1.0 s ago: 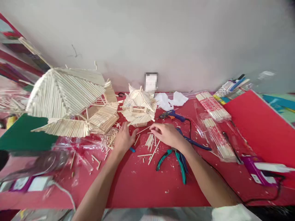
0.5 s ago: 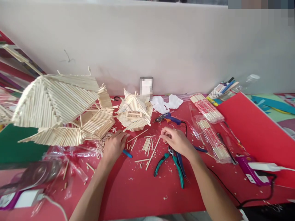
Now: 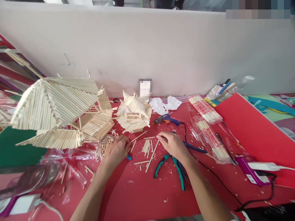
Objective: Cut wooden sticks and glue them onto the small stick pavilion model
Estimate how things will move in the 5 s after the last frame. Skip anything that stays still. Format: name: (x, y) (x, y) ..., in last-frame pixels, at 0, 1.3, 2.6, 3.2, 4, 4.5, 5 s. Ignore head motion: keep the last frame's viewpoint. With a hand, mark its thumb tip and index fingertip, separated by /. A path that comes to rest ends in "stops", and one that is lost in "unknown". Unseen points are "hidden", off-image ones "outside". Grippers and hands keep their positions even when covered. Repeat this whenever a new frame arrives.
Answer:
short wooden stick: hidden (149, 138) (150, 140) (135, 139) (134, 131) stops
left hand: (128, 143)/(128, 144) (124, 139)/(123, 139) (130, 145)/(130, 146) (131, 140)/(134, 138) (129, 133)/(130, 134) stops
right hand: (158, 136)/(158, 139) (153, 140)/(152, 140) (154, 143)/(151, 144) (138, 139)/(135, 140) (144, 132)/(142, 131) stops

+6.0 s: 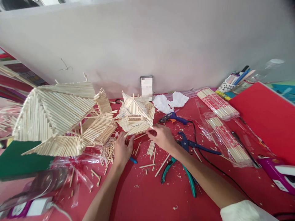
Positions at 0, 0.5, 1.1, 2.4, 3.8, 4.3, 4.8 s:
short wooden stick: (138, 131) (138, 132) (142, 147) hidden hidden hidden hidden
left hand: (133, 135)/(132, 139) (132, 135)/(131, 141) (136, 150)/(138, 150) (143, 173)/(146, 177) (128, 148)/(131, 146) (128, 144)/(127, 143) (134, 147)/(135, 147)
right hand: (148, 132)/(146, 131) (148, 132)/(146, 131) (149, 145)/(148, 147) (160, 154)/(157, 154) (160, 159)/(159, 158) (158, 154)/(160, 153) (155, 147)/(154, 149)

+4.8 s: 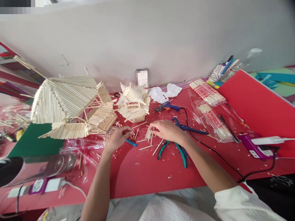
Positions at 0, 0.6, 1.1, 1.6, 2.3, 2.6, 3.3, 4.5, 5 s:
left hand: (133, 131)/(134, 133) (133, 136)/(137, 135) (132, 138)/(135, 138) (132, 136)/(134, 136) (138, 136)/(142, 135) (142, 135)/(146, 134) (143, 131)/(144, 130) (141, 136)/(147, 133) (149, 124)/(150, 126)
right hand: (151, 131)/(151, 132) (156, 134)/(156, 133) (157, 135)/(157, 134) (153, 134)/(153, 135) (156, 130)/(155, 131) (148, 131)/(145, 132) (144, 126)/(146, 125) (150, 131)/(150, 134) (147, 124)/(149, 129)

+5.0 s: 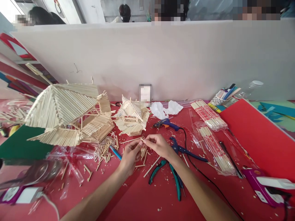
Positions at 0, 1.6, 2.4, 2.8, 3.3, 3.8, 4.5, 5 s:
blue hot glue gun: (166, 123) (167, 130) (154, 138) stops
short wooden stick: (142, 140) (140, 135) stops
left hand: (144, 142)/(145, 142) (143, 136)/(141, 139) stops
right hand: (142, 141)/(143, 146) (164, 134)/(169, 135) (150, 141)/(154, 139) stops

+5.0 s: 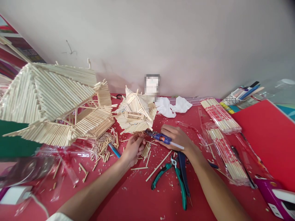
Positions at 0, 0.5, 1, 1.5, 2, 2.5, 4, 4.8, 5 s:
blue hot glue gun: (160, 137) (162, 137) (172, 129) (176, 119) (177, 119) (167, 132) (160, 137) (162, 136) (162, 135)
right hand: (156, 140)/(161, 137) (159, 140)/(163, 137) (169, 134)/(168, 133) (175, 128)/(174, 127) (174, 127)/(174, 128) (165, 136)/(166, 137) (160, 138)/(163, 137) stops

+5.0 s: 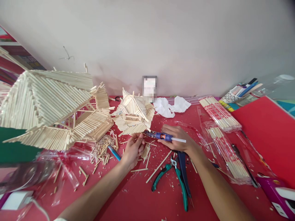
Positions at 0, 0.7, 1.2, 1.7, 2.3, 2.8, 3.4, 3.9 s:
blue hot glue gun: (160, 136) (160, 135) (161, 135) (160, 136) (177, 119) (169, 120) stops
right hand: (157, 140)/(162, 138) (158, 139)/(164, 139) (158, 138)/(162, 137) (157, 139)/(159, 136) (176, 128)/(178, 130) (171, 126)/(178, 123) (156, 139)/(155, 139) (151, 135)/(151, 136)

